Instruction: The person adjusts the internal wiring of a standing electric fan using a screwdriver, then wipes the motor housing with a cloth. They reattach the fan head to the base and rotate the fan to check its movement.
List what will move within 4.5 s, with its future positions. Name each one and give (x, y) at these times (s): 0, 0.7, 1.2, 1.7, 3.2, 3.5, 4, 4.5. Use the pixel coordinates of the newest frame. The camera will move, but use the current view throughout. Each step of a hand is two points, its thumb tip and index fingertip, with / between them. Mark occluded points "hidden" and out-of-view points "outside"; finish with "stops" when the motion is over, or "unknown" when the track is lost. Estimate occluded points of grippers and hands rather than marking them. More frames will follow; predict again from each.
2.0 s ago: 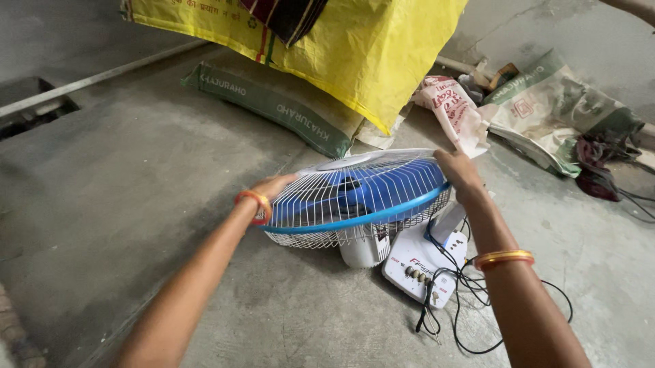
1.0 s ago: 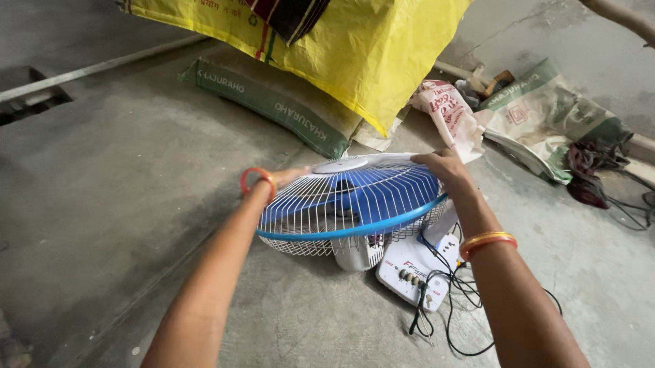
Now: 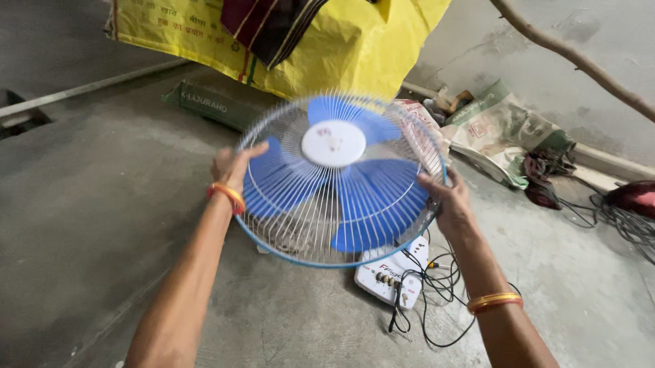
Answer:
white electric fan with blue blades: (346, 192) (462, 141) (467, 180) (478, 183) (472, 187) (478, 186) (474, 187) (469, 174)
left hand: (262, 148)/(245, 155) (440, 50)/outside (480, 109)/(460, 45) (523, 117)/(513, 58) (528, 201)/(523, 119) (569, 221)/(570, 150) (529, 235)/(526, 170) (544, 222)/(531, 162)
right hand: (424, 177)/(437, 163) (580, 193)/(542, 187) (532, 242)/(509, 233) (531, 213)/(536, 217) (552, 179)/(548, 159) (591, 180)/(561, 165) (566, 205)/(539, 194) (507, 237)/(479, 231)

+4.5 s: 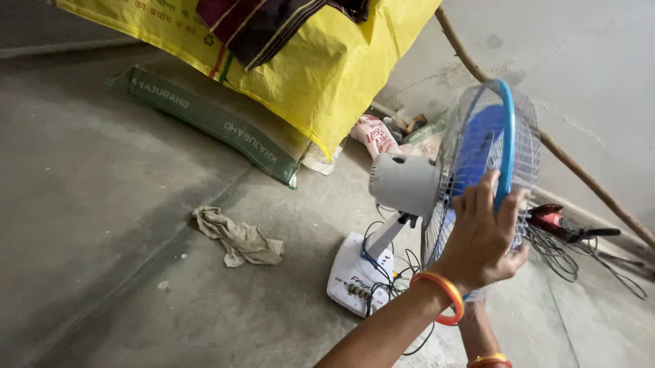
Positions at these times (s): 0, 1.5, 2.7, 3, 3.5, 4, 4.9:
white electric fan with blue blades: (448, 196) (448, 195) (445, 195) (447, 194) (436, 198) (453, 200) (475, 218)
left hand: (521, 246)/(520, 193) (514, 252)/(525, 199) (499, 244)/(515, 195) (493, 260)/(500, 202) (488, 238)/(493, 189) (477, 258)/(494, 216) (522, 227)/(480, 157)
right hand: (471, 255)/(445, 248) (447, 254)/(427, 248) (442, 262)/(427, 250) (460, 252)/(446, 235) (450, 258)/(436, 244) (446, 250)/(442, 235) (501, 245)/(496, 242)

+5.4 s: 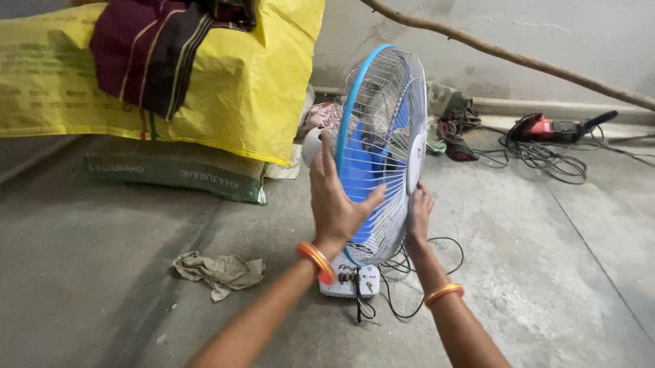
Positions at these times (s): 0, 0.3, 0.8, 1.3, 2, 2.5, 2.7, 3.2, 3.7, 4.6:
white electric fan with blue blades: (370, 169) (365, 165) (365, 163) (365, 160) (348, 171) (329, 179) (347, 174) (342, 174) (357, 171) (356, 165)
left hand: (383, 186)/(319, 132) (374, 196)/(316, 146) (372, 203)/(319, 158) (367, 203)/(314, 160) (336, 208)/(308, 164) (286, 151)/(283, 145) (305, 144)/(283, 141) (295, 151)/(289, 157) (277, 178)/(281, 183) (349, 217)/(306, 157)
right hand: (422, 190)/(420, 183) (416, 185)/(416, 181) (413, 183)/(415, 177) (410, 189)/(408, 184) (367, 169)/(416, 128) (308, 204)/(356, 141) (312, 206)/(361, 141) (337, 213)/(386, 140) (429, 210)/(455, 121) (463, 141)/(461, 104)

